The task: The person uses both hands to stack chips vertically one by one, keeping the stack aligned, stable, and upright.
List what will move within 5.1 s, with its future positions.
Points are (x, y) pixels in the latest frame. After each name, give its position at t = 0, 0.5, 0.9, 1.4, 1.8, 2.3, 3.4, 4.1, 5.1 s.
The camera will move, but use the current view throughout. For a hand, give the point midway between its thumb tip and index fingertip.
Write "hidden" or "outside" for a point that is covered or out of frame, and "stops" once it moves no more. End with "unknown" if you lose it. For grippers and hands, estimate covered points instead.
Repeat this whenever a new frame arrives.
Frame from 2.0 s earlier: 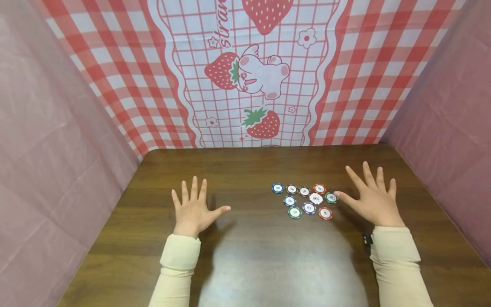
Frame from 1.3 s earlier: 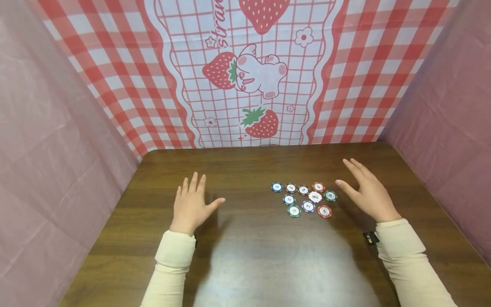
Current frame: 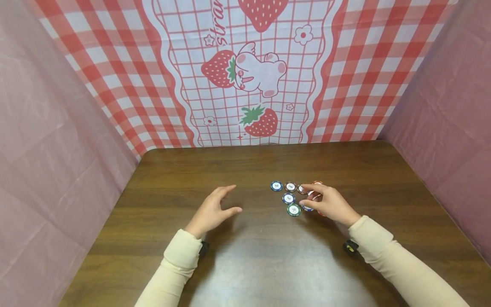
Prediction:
green poker chip: (294, 210) (294, 210) (294, 210) (293, 210) (293, 210) (288, 210) (266, 214) (259, 220) (257, 223)
left hand: (243, 197) (248, 205) (251, 209) (253, 214) (254, 216) (256, 219) (258, 219) (260, 221) (261, 222)
right hand: (305, 195) (300, 203) (299, 208) (300, 211) (299, 212) (294, 211) (271, 214) (264, 221) (262, 224)

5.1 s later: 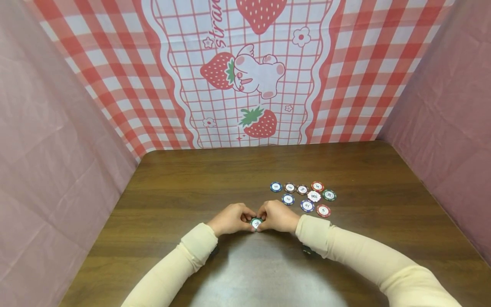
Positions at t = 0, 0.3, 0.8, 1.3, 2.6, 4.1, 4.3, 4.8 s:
right hand: (262, 225) (262, 224) (278, 209) (309, 197) (326, 205) (327, 211) (327, 211) (322, 204)

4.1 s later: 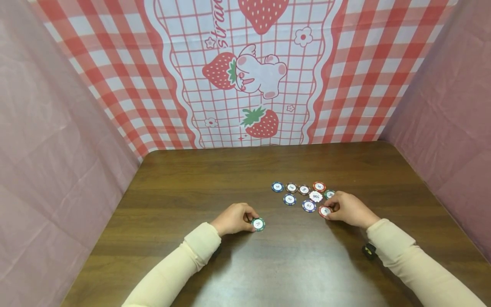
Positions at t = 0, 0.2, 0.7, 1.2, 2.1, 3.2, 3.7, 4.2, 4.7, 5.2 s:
red poker chip: (325, 211) (325, 212) (320, 203) (305, 197) (278, 204) (262, 220) (261, 222) stops
right hand: (328, 212) (328, 212) (324, 205) (310, 198) (282, 205) (266, 219) (265, 222) stops

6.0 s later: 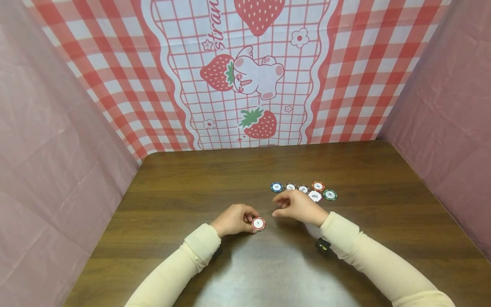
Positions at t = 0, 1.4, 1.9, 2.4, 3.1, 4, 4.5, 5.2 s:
green poker chip: (330, 194) (330, 194) (330, 194) (330, 194) (330, 196) (330, 195) (328, 190) (315, 188)
right hand: (278, 208) (332, 187) (335, 188) (334, 191) (334, 197) (334, 197) (332, 191) (320, 189)

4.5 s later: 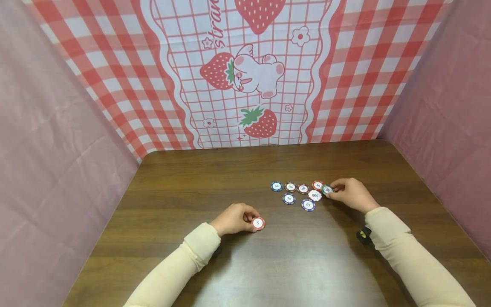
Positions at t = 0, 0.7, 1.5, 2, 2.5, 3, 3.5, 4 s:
green poker chip: (328, 190) (314, 188) (296, 193) (283, 200) (273, 207) (267, 214) (264, 219) (261, 222)
right hand: (332, 191) (320, 189) (301, 193) (289, 200) (279, 207) (273, 214) (269, 219) (266, 221)

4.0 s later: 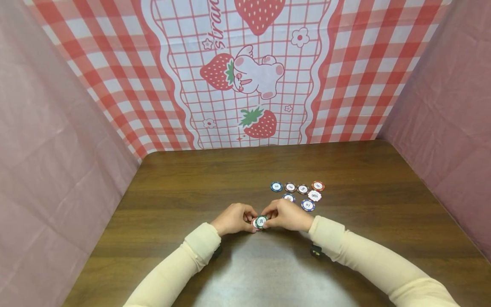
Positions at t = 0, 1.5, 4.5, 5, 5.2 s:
right hand: (266, 222) (264, 224) (312, 204) stops

